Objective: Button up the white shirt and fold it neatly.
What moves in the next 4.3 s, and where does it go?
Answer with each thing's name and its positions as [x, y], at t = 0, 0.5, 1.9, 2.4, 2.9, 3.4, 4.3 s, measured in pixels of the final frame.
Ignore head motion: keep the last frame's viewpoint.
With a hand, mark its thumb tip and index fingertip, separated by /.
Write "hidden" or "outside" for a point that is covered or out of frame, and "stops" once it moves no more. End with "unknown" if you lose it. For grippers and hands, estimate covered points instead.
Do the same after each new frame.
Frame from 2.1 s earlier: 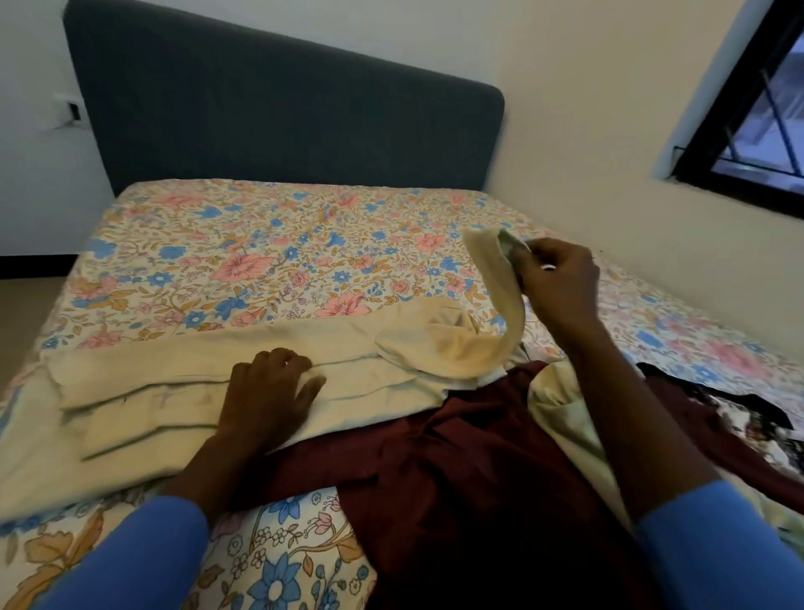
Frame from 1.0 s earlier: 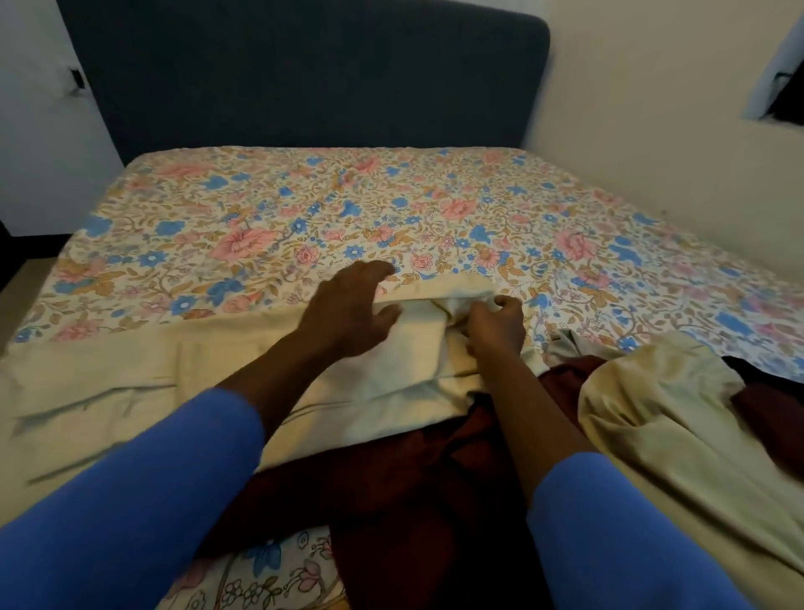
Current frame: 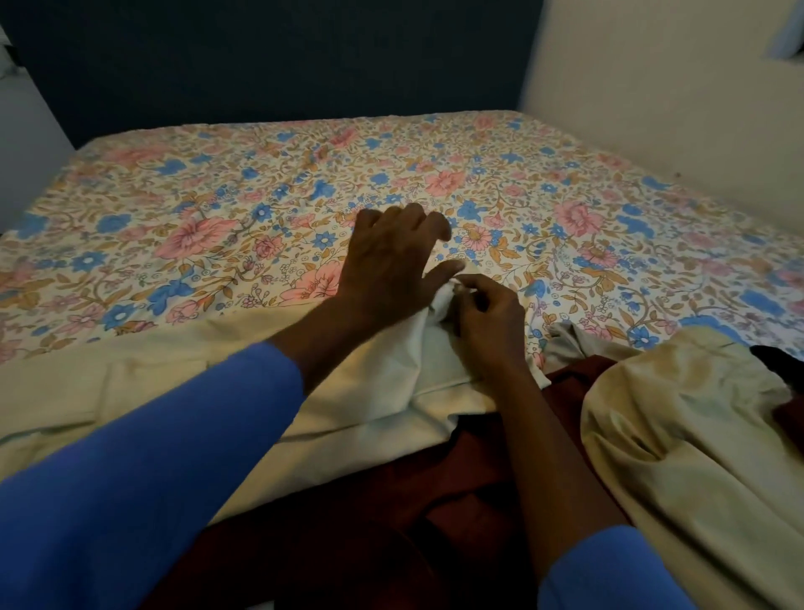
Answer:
white button-up shirt: [295, 409] [246, 396] [234, 410] [184, 422] [262, 399] [357, 368] [310, 389]
left hand: [463, 262]/[437, 240] [429, 372]/[412, 370] outside outside outside [317, 378]/[293, 346] [166, 410]/[150, 427]
right hand: [460, 286]/[451, 279] [484, 263]/[481, 259] [20, 537]/[90, 426] outside [163, 359]/[190, 375] [306, 331]/[262, 365] [320, 373]/[361, 348]

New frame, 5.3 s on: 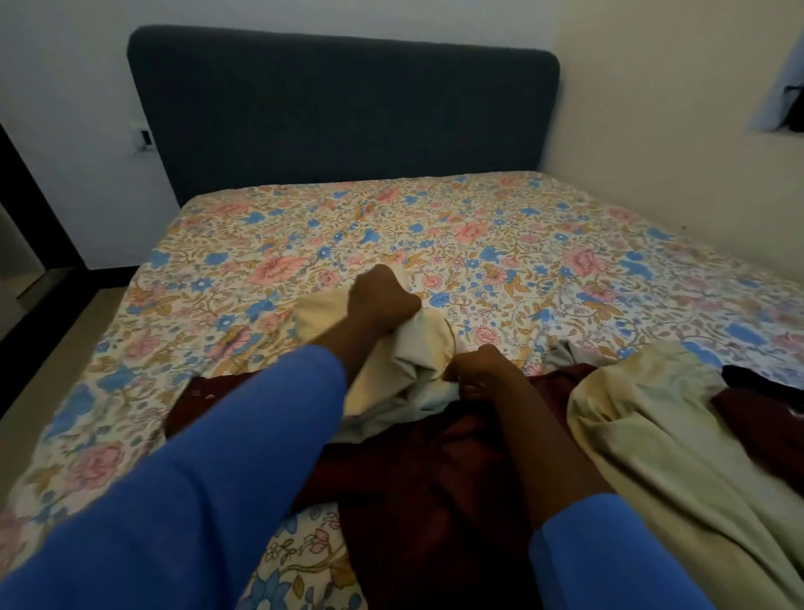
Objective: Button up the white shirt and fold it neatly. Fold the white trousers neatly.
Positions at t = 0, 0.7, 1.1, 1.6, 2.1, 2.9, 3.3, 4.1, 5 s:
white button-up shirt: [389, 358] [349, 310] [241, 429] [239, 472] [230, 460] [202, 473] [222, 467] [463, 268] [514, 300]
white drawstring cargo trousers: [685, 453] [685, 453] [685, 453] [685, 453] [685, 453] [685, 453] [685, 453] [685, 453] outside
left hand: [422, 302]/[394, 291] [346, 269]/[342, 264] [174, 373]/[174, 376] [141, 422]/[126, 437] [115, 422]/[96, 422] [185, 381]/[171, 370] [152, 462]/[142, 459] [409, 270]/[395, 250] [437, 383]/[425, 365]
right hand: [448, 374]/[462, 371] [452, 275]/[442, 290] [322, 340]/[330, 360] [310, 350]/[307, 376] [316, 386]/[336, 368] [225, 426]/[258, 424] [277, 434]/[306, 426] [506, 249]/[520, 248] [629, 386]/[618, 376]

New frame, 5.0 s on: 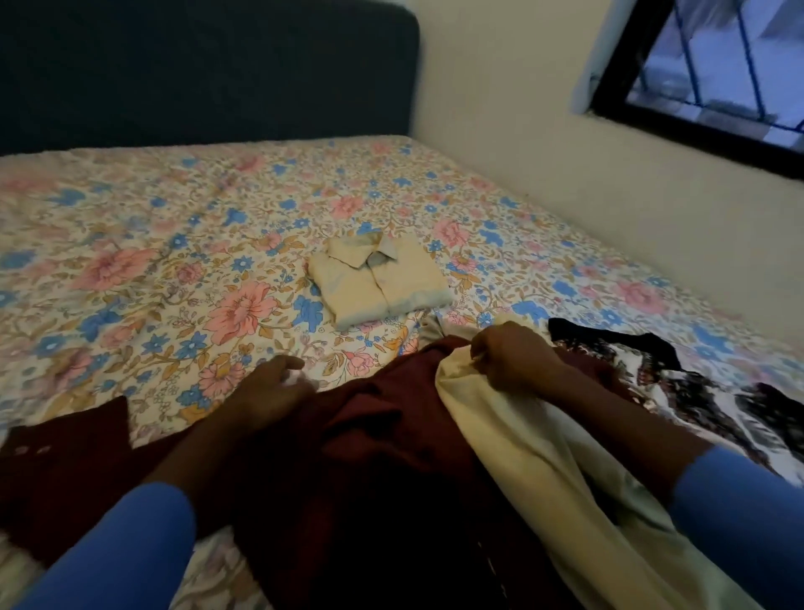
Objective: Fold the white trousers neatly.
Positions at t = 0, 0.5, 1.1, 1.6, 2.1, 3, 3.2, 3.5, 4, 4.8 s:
white drawstring cargo trousers: [578, 484] [294, 349] [224, 575] outside outside hidden hidden hidden hidden hidden
left hand: [319, 380]/[307, 361] outside outside outside outside unknown
right hand: [481, 355]/[474, 346] outside [25, 563]/[20, 520] outside outside unknown

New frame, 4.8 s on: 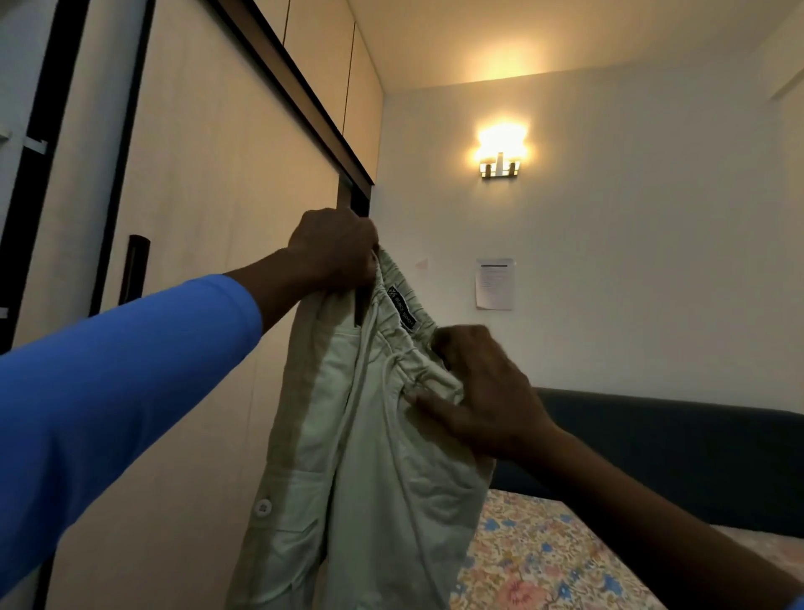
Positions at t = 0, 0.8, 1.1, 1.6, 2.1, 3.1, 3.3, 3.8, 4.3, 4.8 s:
white drawstring cargo trousers: [364, 478] [498, 407] [452, 517] outside outside outside outside outside [432, 458] [414, 509]
left hand: [368, 260]/[362, 251] [379, 252]/[380, 264] [397, 338]/[380, 332] outside outside [523, 601]/[514, 587] outside [456, 515]/[454, 499] [426, 264]/[443, 263] [402, 292]/[419, 287]
right hand: [420, 386]/[435, 348] [589, 255]/[561, 259] [537, 377]/[548, 376] outside outside outside outside outside/[534, 606] [478, 469]/[465, 460] [485, 459]/[458, 498]

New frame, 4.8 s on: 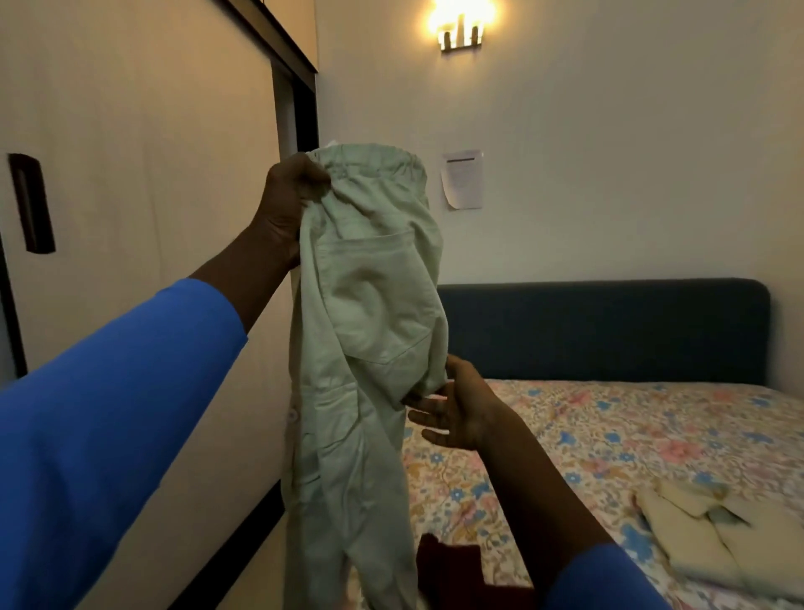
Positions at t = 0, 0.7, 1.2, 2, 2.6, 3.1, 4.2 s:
white drawstring cargo trousers: [364, 402] [410, 491] outside [432, 596] [331, 405] [374, 365] [511, 489]
left hand: [323, 182]/[343, 176] [293, 322]/[294, 317] [367, 564]/[359, 574] [381, 459]/[364, 442] [320, 254]/[299, 228] [365, 146]/[328, 102] [418, 313]/[390, 300]
right hand: [434, 350]/[413, 388] [500, 404]/[485, 421] [518, 576]/[529, 581] [502, 534]/[497, 565] [416, 342]/[385, 352] [451, 256]/[444, 248] [532, 420]/[534, 418]

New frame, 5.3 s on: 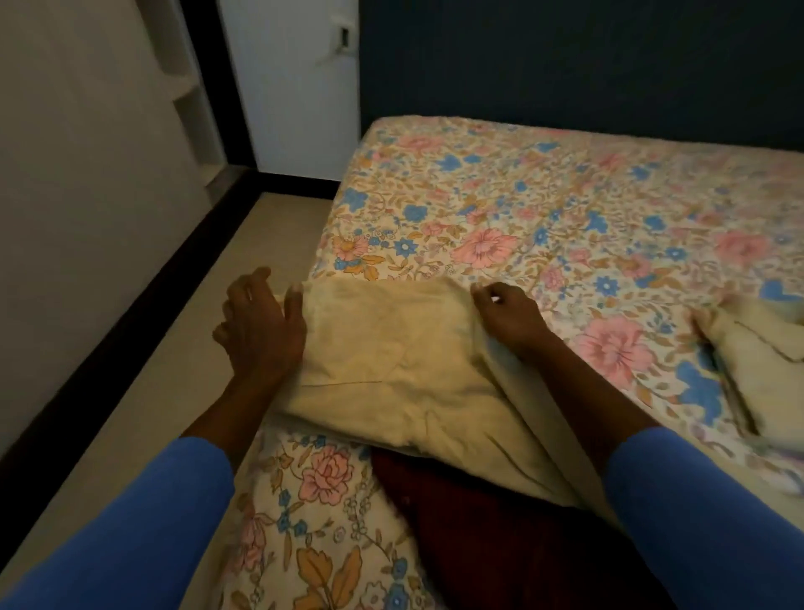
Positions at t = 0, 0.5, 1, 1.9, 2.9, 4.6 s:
white drawstring cargo trousers: [427, 377] [563, 446] [592, 458] [603, 460] [592, 456] [610, 434]
left hand: [296, 290]/[271, 276] [614, 533]/[579, 455] [609, 489]/[572, 435] outside [727, 426]/[728, 405] [764, 561]/[720, 506]
right hand: [474, 284]/[474, 301] outside outside outside outside outside

